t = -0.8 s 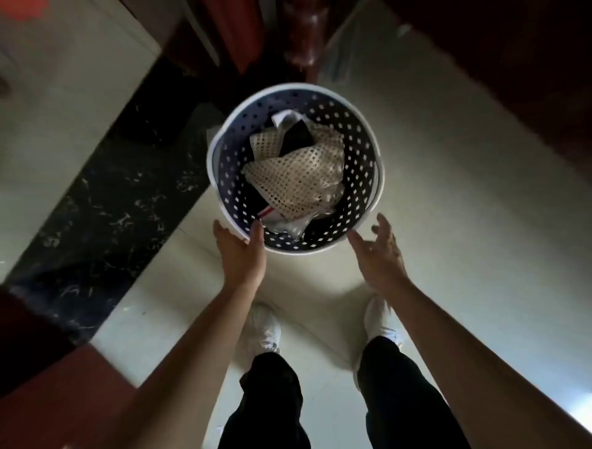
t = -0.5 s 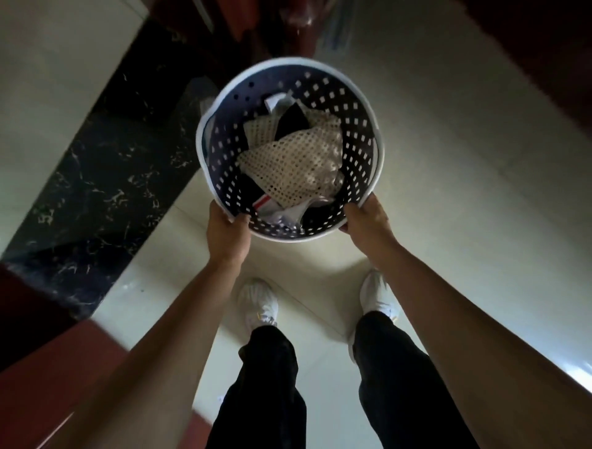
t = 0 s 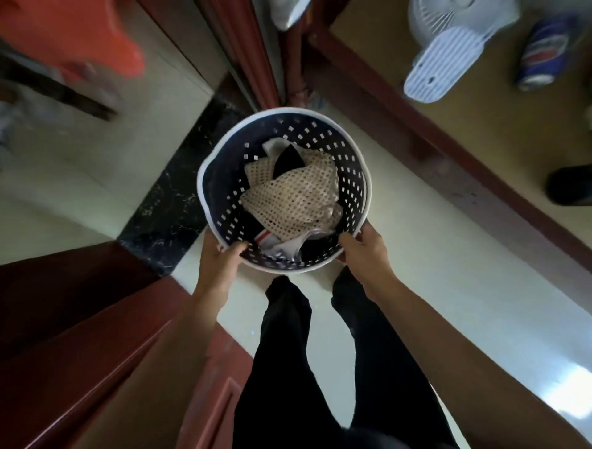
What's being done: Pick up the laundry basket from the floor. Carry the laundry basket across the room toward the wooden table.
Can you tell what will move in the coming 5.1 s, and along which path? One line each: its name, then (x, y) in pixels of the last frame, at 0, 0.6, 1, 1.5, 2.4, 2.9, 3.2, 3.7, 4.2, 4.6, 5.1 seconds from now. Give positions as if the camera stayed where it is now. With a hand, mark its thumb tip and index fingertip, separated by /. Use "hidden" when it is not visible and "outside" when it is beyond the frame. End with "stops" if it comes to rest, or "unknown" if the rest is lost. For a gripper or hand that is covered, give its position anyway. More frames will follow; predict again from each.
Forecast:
round perforated laundry basket with clothes: (285, 191) (460, 287) outside outside outside outside hidden hidden hidden hidden outside
left hand: (246, 247)/(231, 223) (234, 352)/(259, 241) outside outside outside outside outside unknown
right hand: (343, 237)/(337, 224) outside outside outside outside outside outside outside unknown

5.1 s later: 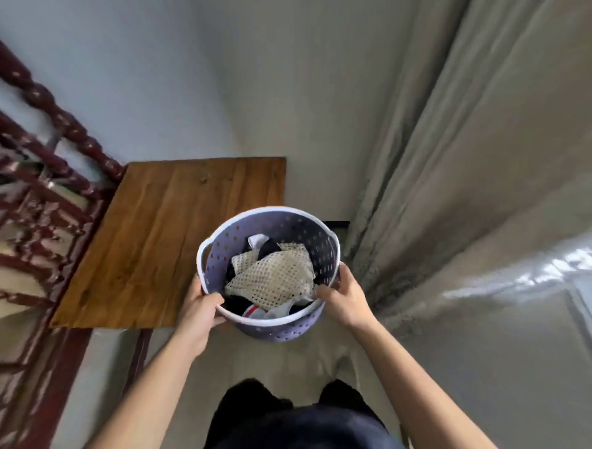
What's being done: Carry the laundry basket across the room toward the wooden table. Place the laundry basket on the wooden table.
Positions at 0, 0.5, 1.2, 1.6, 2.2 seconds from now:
round perforated laundry basket with clothes: (269, 270) (222, 195) (209, 184) (152, 160) (132, 154)
left hand: (221, 301)/(221, 276) (188, 230)/(184, 208) (178, 203)/(156, 195) (115, 182)/(95, 176) (134, 186)/(124, 189)
right hand: (316, 290)/(321, 273) (257, 210)/(265, 195) (252, 189)/(258, 173) (179, 159)/(192, 139) (159, 167)/(168, 154)

